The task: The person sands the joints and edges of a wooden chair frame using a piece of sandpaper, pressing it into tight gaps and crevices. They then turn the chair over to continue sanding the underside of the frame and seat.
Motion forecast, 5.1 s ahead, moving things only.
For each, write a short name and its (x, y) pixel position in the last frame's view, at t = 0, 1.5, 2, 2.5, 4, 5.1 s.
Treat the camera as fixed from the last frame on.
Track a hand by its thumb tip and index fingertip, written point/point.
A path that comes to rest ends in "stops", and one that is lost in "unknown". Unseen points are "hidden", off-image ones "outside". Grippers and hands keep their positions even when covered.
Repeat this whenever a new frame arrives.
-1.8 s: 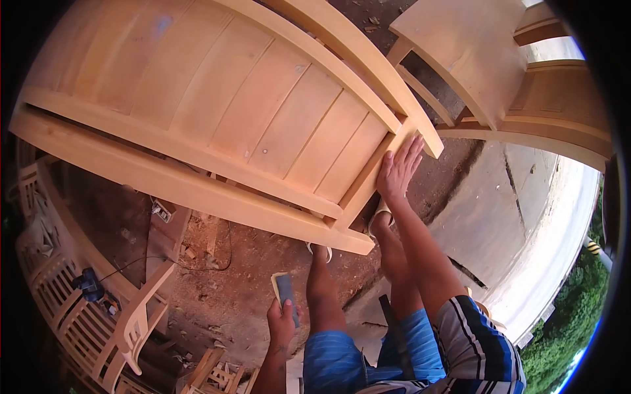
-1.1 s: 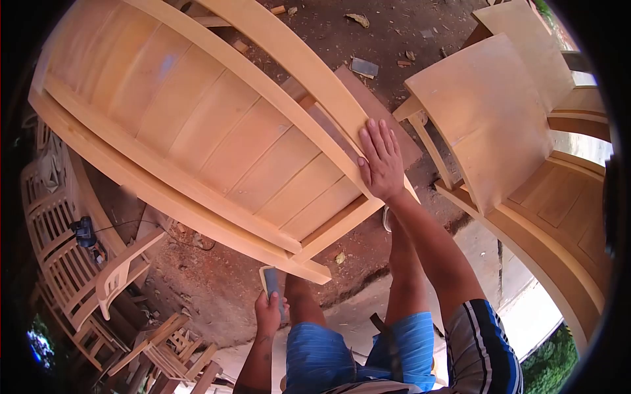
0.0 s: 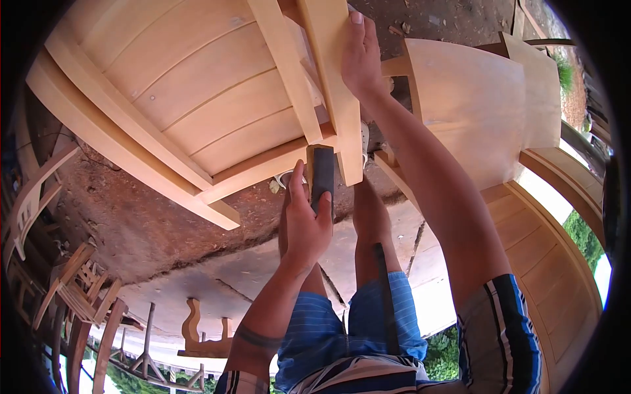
folded gray sandpaper: (321, 177) (329, 141) (328, 141) (327, 141) (332, 138) (341, 154)
left hand: (326, 193)/(305, 165) (330, 161)/(321, 142) (334, 145)/(325, 129) (319, 144)/(317, 132) (330, 146)/(325, 152) (324, 159)/(330, 147)
right hand: (346, 19)/(356, 13) (328, 140)/(334, 150) (333, 138)/(336, 145) (329, 161)/(334, 149) (335, 159)/(336, 148) (344, 172)/(349, 156)

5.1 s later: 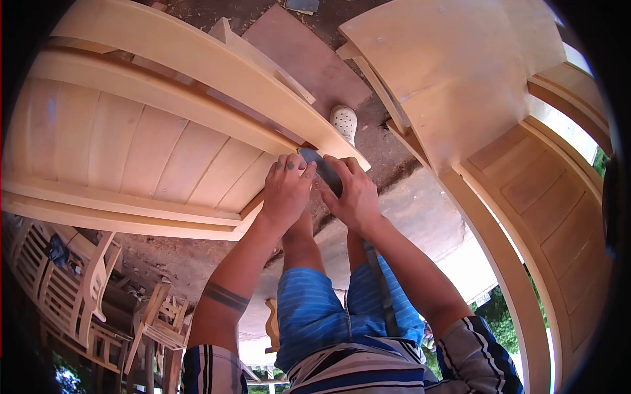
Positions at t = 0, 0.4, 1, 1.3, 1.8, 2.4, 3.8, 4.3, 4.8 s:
folded gray sandpaper: (322, 170) (333, 201) (330, 166) (318, 174) (324, 201) (318, 180) (316, 207) (306, 190) (318, 185)
left hand: (311, 179)/(312, 167) (327, 207)/(324, 193) (315, 195)/(308, 184) (304, 187)/(297, 177) (306, 181)/(303, 180) (312, 171)/(305, 178) (310, 196)/(306, 183) (305, 187)/(298, 181) (326, 189)/(313, 182)
right hand: (329, 187)/(329, 171) (367, 200)/(354, 183) (328, 178)/(335, 147) (324, 185)/(322, 159) (318, 186)/(312, 185) (316, 195)/(320, 176) (322, 171)/(325, 182) (308, 170)/(314, 172) (322, 161)/(325, 169)

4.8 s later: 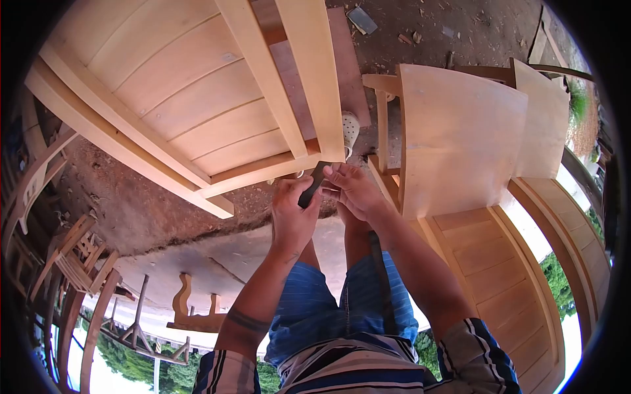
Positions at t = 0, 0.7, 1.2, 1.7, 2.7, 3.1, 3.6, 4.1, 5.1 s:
folded gray sandpaper: (313, 184) (308, 188) (309, 161) (311, 152) (309, 141) (310, 139) (309, 139) (309, 136) (311, 145)
left hand: (318, 191)/(311, 179) (319, 207)/(311, 186) (319, 181)/(312, 161) (326, 176)/(313, 156) (327, 170)/(315, 152) (329, 170)/(314, 149) (328, 171)/(314, 149) (328, 169)/(311, 147) (326, 172)/(314, 151)
right hand: (327, 165)/(324, 172) (319, 172)/(304, 175) (325, 156)/(307, 160) (348, 141)/(346, 153) (278, 43)/(307, 20) (283, 43)/(312, 19) (277, 50)/(308, 31) (278, 53)/(312, 25) (277, 50)/(307, 29)

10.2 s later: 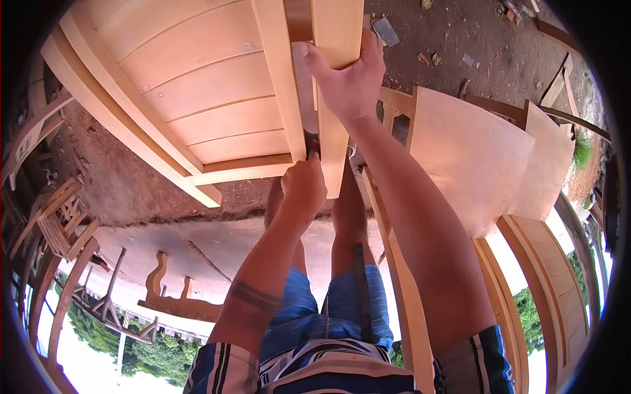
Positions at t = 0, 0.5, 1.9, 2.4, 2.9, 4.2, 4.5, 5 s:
folded gray sandpaper: (312, 144) (313, 150) (312, 148) (314, 147) (314, 147) (323, 188) (307, 212) (293, 212)
left hand: (318, 178)/(311, 154) (320, 176)/(313, 154) (321, 180)/(313, 154) (319, 184)/(312, 152) (318, 179)/(312, 151) (326, 233)/(322, 190) (310, 235)/(302, 198) (310, 231)/(282, 198)
right hand: (302, 55)/(341, 27) (302, 50)/(336, 36) (301, 57)/(345, 27) (307, 48)/(338, 37) (307, 47)/(337, 33) (305, 49)/(337, 36) (311, 54)/(349, 32) (330, 169)/(319, 154)

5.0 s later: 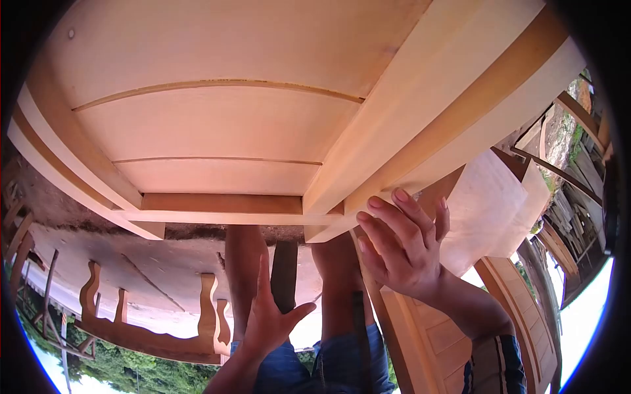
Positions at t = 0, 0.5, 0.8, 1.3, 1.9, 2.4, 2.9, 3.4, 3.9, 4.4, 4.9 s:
folded gray sandpaper: (284, 276) (287, 294) (345, 302) (344, 257) (350, 204) (351, 197) (346, 184) (350, 184) (352, 192) (349, 187) (354, 182)
left hand: (309, 303)/(267, 255) (306, 322)/(270, 272) (335, 331)/(327, 284) (349, 286)/(332, 235) (363, 247)/(358, 204) (356, 236)/(363, 231) (356, 240)/(338, 196) (360, 239)/(360, 216) (361, 236)/(362, 218) (365, 215)/(352, 192) (355, 208)/(358, 231)
right hand: (370, 237)/(364, 215) (374, 284)/(372, 266) (362, 286)/(361, 269) (420, 224)/(417, 208) unknown

